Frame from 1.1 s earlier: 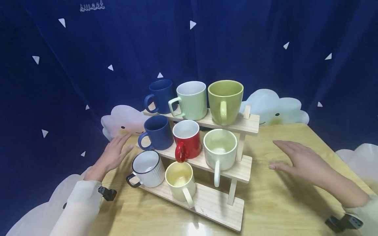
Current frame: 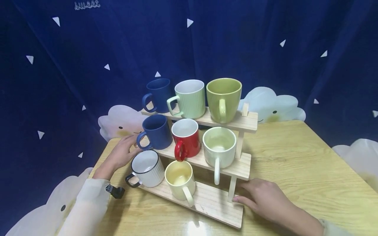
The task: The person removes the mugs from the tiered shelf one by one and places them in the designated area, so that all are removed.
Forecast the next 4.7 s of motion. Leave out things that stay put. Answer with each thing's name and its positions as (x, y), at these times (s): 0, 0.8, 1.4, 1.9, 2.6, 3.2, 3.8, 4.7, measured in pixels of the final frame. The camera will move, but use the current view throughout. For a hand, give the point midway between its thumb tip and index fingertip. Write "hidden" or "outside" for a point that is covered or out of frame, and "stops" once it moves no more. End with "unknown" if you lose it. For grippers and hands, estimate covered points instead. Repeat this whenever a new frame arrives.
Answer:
wooden tiered shelf: (198, 159) (198, 160) (197, 159) (198, 159) (207, 155) (216, 149) (227, 145) (235, 138)
dark blue mug: (159, 95) (159, 95) (159, 95) (159, 95) (165, 95) (173, 95) (183, 93) (195, 90)
mint green ribbed mug: (190, 99) (190, 99) (190, 99) (190, 99) (198, 97) (207, 94) (219, 91) (230, 86)
left hand: (146, 142) (145, 142) (145, 142) (145, 143) (151, 144) (160, 146) (170, 145) (183, 143)
right hand: (239, 194) (235, 194) (235, 194) (236, 194) (247, 186) (259, 177) (272, 168) (283, 159)

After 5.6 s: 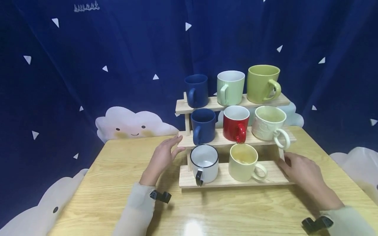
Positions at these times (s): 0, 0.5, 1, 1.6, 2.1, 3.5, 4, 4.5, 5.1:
right hand: (283, 161) (283, 160) (281, 160) (275, 170) (275, 174) stops

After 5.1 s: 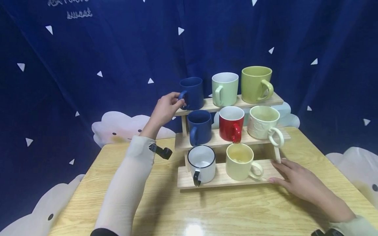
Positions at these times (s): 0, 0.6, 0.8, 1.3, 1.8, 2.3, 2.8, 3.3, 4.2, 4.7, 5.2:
dark blue mug: (191, 93) (191, 94) (191, 95) (177, 93) (161, 94) (150, 106) (154, 123) (157, 133) (159, 142) stops
left hand: (186, 99) (183, 99) (181, 98) (169, 97) (153, 102) (145, 115) (149, 131) (152, 141) (156, 148) (159, 150) (159, 151)

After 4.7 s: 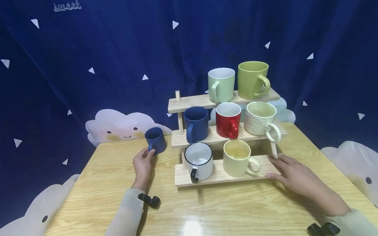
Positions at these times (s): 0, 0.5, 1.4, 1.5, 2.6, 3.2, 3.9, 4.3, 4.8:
left hand: (155, 148) (155, 149) (158, 150) (157, 150) (152, 137) (165, 120) (182, 103) (193, 97) (206, 93)

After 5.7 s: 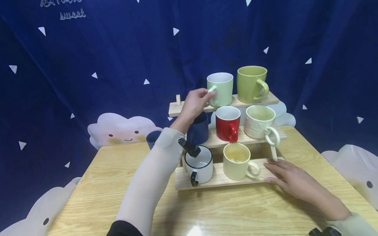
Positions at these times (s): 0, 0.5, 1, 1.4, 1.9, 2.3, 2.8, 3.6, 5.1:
mint green ribbed mug: (220, 89) (218, 90) (214, 91) (206, 88) (188, 86) (170, 90) (153, 99) (136, 116) (127, 140)
left hand: (216, 94) (210, 93) (203, 91) (194, 89) (176, 90) (159, 94) (142, 104) (126, 123) (119, 148)

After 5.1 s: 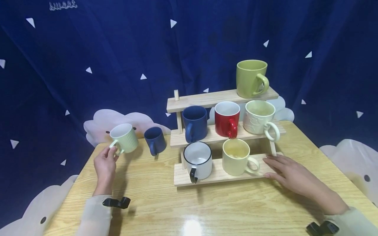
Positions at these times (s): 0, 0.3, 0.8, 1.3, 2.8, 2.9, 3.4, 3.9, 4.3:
mint green ribbed mug: (125, 138) (125, 140) (129, 143) (130, 144) stops
left hand: (116, 145) (117, 147) (123, 150) (125, 152) (127, 153) (127, 153) (126, 152) (126, 151) (122, 148)

